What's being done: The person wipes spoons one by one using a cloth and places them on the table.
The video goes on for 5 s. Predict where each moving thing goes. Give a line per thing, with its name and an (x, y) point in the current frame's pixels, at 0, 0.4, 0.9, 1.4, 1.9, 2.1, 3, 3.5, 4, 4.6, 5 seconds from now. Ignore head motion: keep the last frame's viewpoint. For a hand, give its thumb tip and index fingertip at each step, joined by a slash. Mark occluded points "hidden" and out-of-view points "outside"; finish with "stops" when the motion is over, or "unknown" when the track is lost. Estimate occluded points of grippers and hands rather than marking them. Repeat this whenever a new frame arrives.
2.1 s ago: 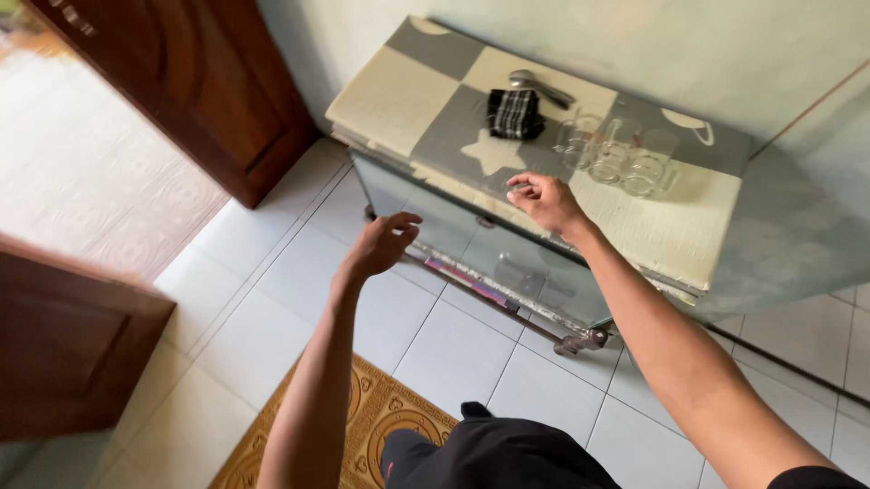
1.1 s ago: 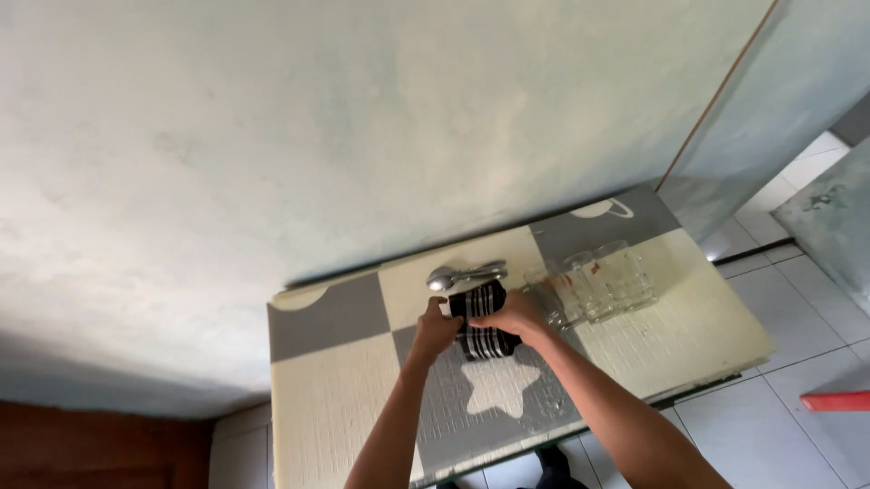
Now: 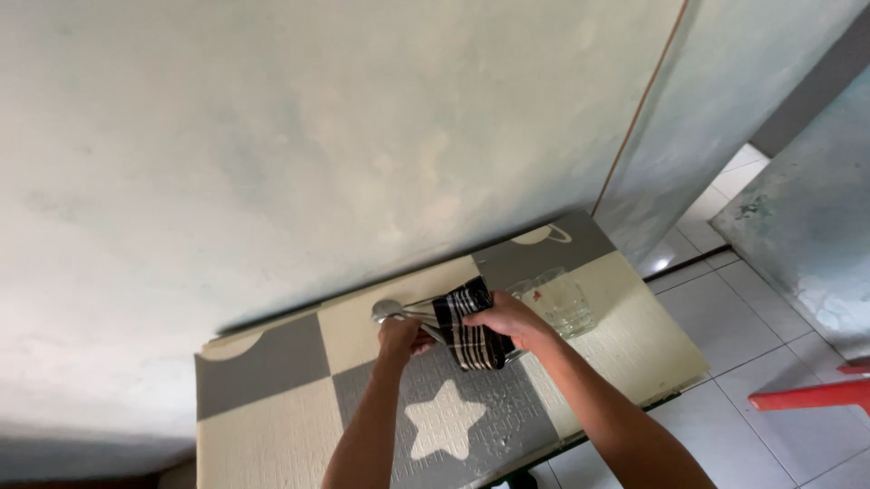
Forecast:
black cloth with white stripes: (470, 329) (454, 326) (372, 351) (362, 358) (358, 367) (365, 350) (357, 365) (348, 371) (358, 366) (341, 358) (348, 365)
metal spoon: (405, 316) (405, 329) (381, 352) (350, 381) (353, 371) (354, 367) (345, 346) (317, 335) (314, 324) (311, 343) (323, 345)
left hand: (418, 318)/(421, 326) (414, 345)/(411, 347) (374, 376)/(382, 379) (344, 401)/(360, 390) (346, 390)/(362, 385) (345, 388)/(362, 376) (320, 350)/(361, 345) (318, 341)/(331, 332) (288, 340)/(330, 325) (295, 339)/(314, 328) (289, 346)/(310, 332)
right hand: (465, 320)/(465, 310) (453, 321)/(461, 318) (401, 355)/(363, 342) (384, 362)/(347, 344) (382, 367)/(350, 354) (387, 349)/(356, 331) (387, 367)/(351, 351) (385, 378)/(345, 352) (367, 364)/(348, 334) (374, 357)/(338, 342) (373, 360)/(338, 349)

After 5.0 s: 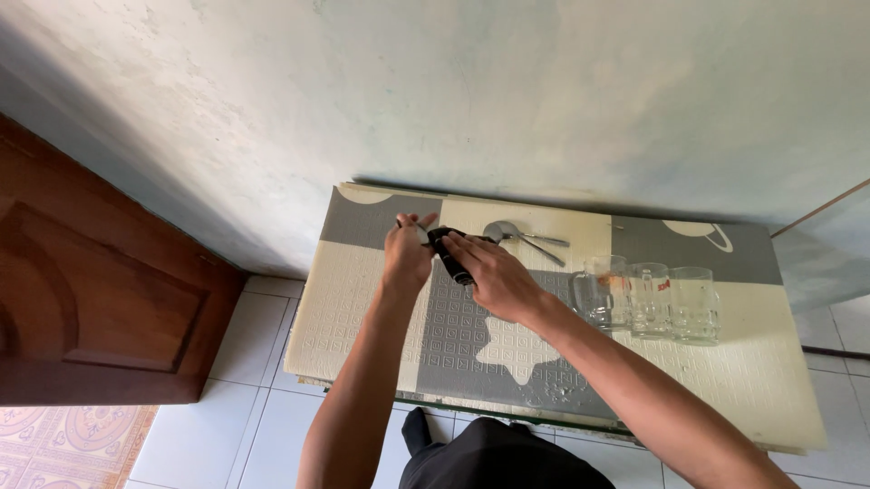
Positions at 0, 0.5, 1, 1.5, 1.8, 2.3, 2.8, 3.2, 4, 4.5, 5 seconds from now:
black cloth with white stripes: (454, 255) (487, 238) (448, 271) (458, 263) (455, 251) (453, 265) (450, 258) (451, 265) (477, 266) (451, 272) (461, 240)
metal spoon: (421, 231) (443, 272) (446, 311) (441, 296) (434, 293) (425, 296) (434, 272) (427, 276) (419, 272) (433, 231) (433, 283)
left hand: (396, 216)/(416, 214) (410, 240)/(418, 248) (444, 284)/(449, 278) (444, 283)/(448, 264) (433, 278)/(438, 261) (428, 271)/(436, 257) (434, 275)/(423, 250) (431, 282)/(420, 247) (418, 273)/(419, 218) (423, 251)/(422, 224) (434, 256)/(449, 256)
right hand: (469, 265)/(446, 239) (499, 245)/(488, 217) (473, 288)/(440, 266) (489, 277)/(455, 267) (477, 273)/(450, 250) (473, 280)/(448, 262) (472, 277)/(439, 250) (469, 282)/(434, 259) (487, 267)/(453, 254) (454, 274)/(442, 236) (472, 262)/(447, 230)

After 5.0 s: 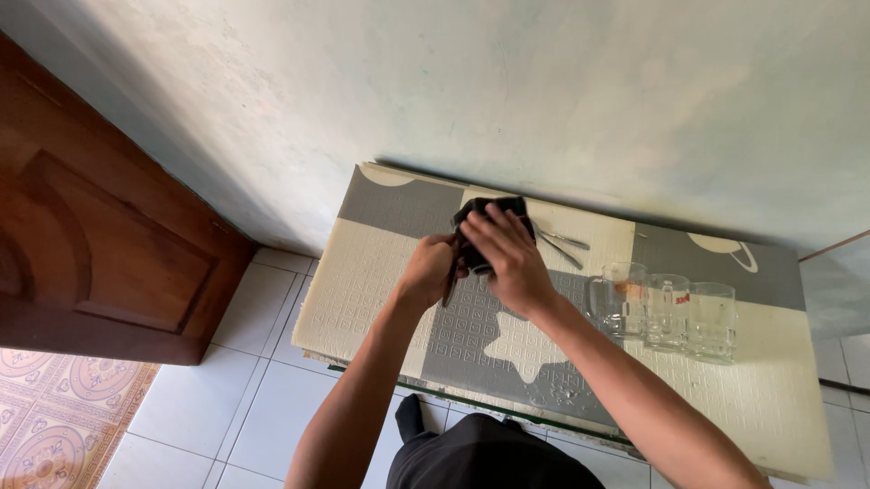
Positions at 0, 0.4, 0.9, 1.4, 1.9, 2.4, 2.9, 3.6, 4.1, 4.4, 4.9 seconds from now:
black cloth with white stripes: (487, 231) (478, 232) (484, 235) (465, 268) (476, 283) (493, 292) (492, 298) (498, 304) (487, 269) (460, 292) (439, 285)
metal spoon: (451, 272) (451, 277) (435, 229) (433, 219) (454, 232) (460, 237) (453, 233) (457, 235) (450, 228) (431, 247) (410, 236)
left hand: (455, 245)/(471, 246) (456, 249)/(469, 260) (428, 222)/(441, 216) (426, 216)/(439, 209) (450, 221)/(457, 212) (451, 202)/(457, 199) (427, 196)/(432, 194) (426, 197)/(430, 193) (466, 215)/(460, 213) (424, 227)/(421, 233) (395, 217)/(393, 223)
right hand: (494, 255)/(473, 219) (504, 251)/(476, 232) (489, 244)/(480, 213) (459, 247)/(451, 253) (501, 239)/(481, 256) (465, 259)/(470, 266) (462, 260)/(470, 280) (478, 260)/(475, 277) (478, 245)/(471, 238) (442, 259)/(441, 270) (421, 255)/(423, 266)

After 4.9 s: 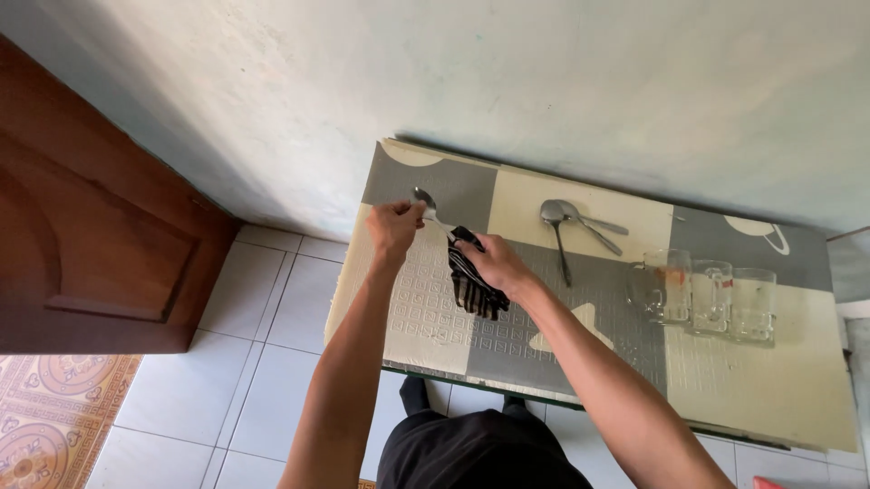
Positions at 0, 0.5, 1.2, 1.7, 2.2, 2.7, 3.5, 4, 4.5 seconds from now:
black cloth with white stripes: (474, 276) (485, 264) (511, 269) (529, 273) (487, 249) (495, 247) (495, 249) (495, 247) (513, 241)
metal spoon: (439, 221) (451, 215) (468, 204) (444, 231) (467, 260) (470, 258) (475, 261) (471, 255) (482, 237)
left hand: (423, 201)/(419, 208) (445, 207)/(447, 213) (458, 184)/(458, 192) (442, 224)/(457, 231) (470, 261)/(472, 265) (472, 257)/(473, 258) (477, 262)/(476, 257) (472, 256)/(474, 250) (480, 240)/(484, 238)
right hand: (457, 244)/(455, 254) (464, 231)/(464, 246) (493, 230)/(495, 245) (523, 239)/(525, 241) (484, 263)/(472, 240) (502, 257)/(488, 234) (512, 248)/(498, 240) (491, 245)/(495, 225) (497, 218)/(514, 236)

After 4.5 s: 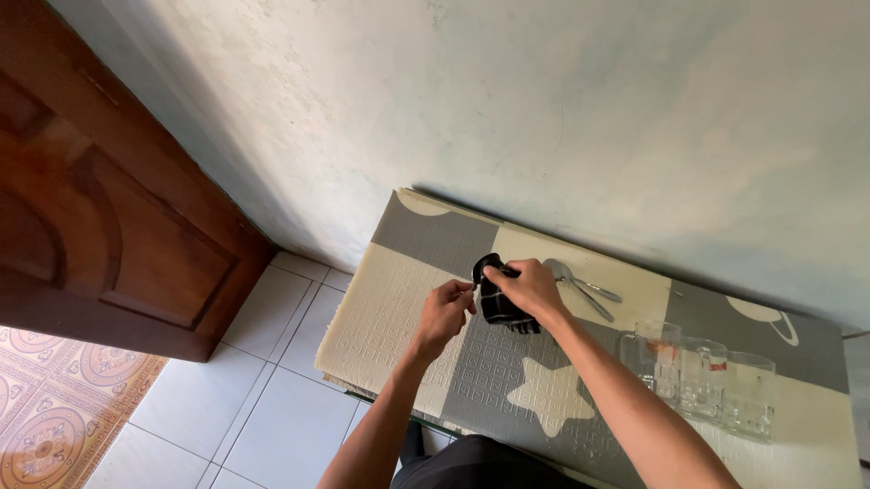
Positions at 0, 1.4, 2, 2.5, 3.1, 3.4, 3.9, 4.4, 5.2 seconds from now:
black cloth with white stripes: (500, 296) (493, 279) (505, 274) (501, 296) (498, 299) (506, 286) (504, 304) (511, 312) (510, 295)
metal spoon: (472, 289) (466, 282) (480, 280) (478, 291) (474, 290) (485, 286) (477, 296) (483, 303) (477, 288)
left hand: (469, 291)/(474, 290) (466, 282)/(466, 278) (475, 285)/(478, 280) (477, 294)/(479, 290) (477, 292)/(479, 291) (479, 290)/(480, 286) (465, 299)/(472, 294) (459, 308)/(465, 314) (466, 293)/(471, 291)
right hand: (486, 273)/(503, 292) (485, 257)/(502, 259) (492, 254)/(507, 258) (494, 270)/(508, 274) (490, 274)/(504, 280) (496, 267)/(510, 278) (495, 279)/(506, 287) (494, 287)/(510, 299) (503, 268)/(510, 280)

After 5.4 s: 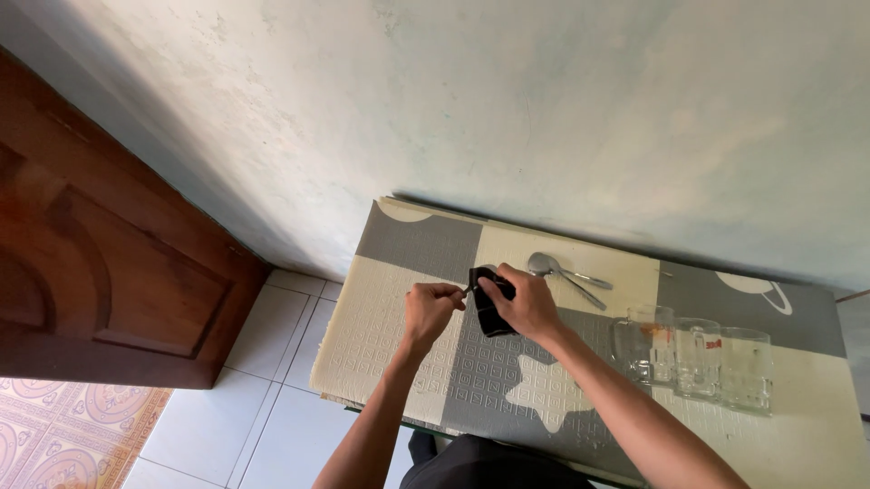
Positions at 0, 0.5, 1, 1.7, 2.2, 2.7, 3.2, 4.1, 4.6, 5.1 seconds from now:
black cloth with white stripes: (492, 302) (525, 287) (509, 265) (499, 264) (479, 270) (503, 270) (489, 265) (491, 280) (489, 273) (495, 255)
metal spoon: (466, 291) (476, 292) (482, 268) (466, 268) (461, 269) (472, 269) (469, 266) (476, 276) (471, 271) (468, 257)
left hand: (457, 295)/(462, 292) (464, 294)/(469, 292) (473, 270)/(477, 266) (453, 270)/(459, 266) (450, 268)/(458, 261) (454, 273)/(464, 265) (464, 272)/(469, 274) (462, 283)/(468, 283) (463, 275)/(469, 271) (465, 265)/(468, 263)
right hand: (484, 280)/(493, 287) (512, 259)/(517, 273) (502, 239)/(517, 231) (487, 232)/(495, 256) (488, 236)/(494, 253) (504, 231)/(508, 265) (504, 234)/(505, 244) (497, 245)/(500, 252) (487, 261)/(487, 242) (484, 257)/(480, 226)

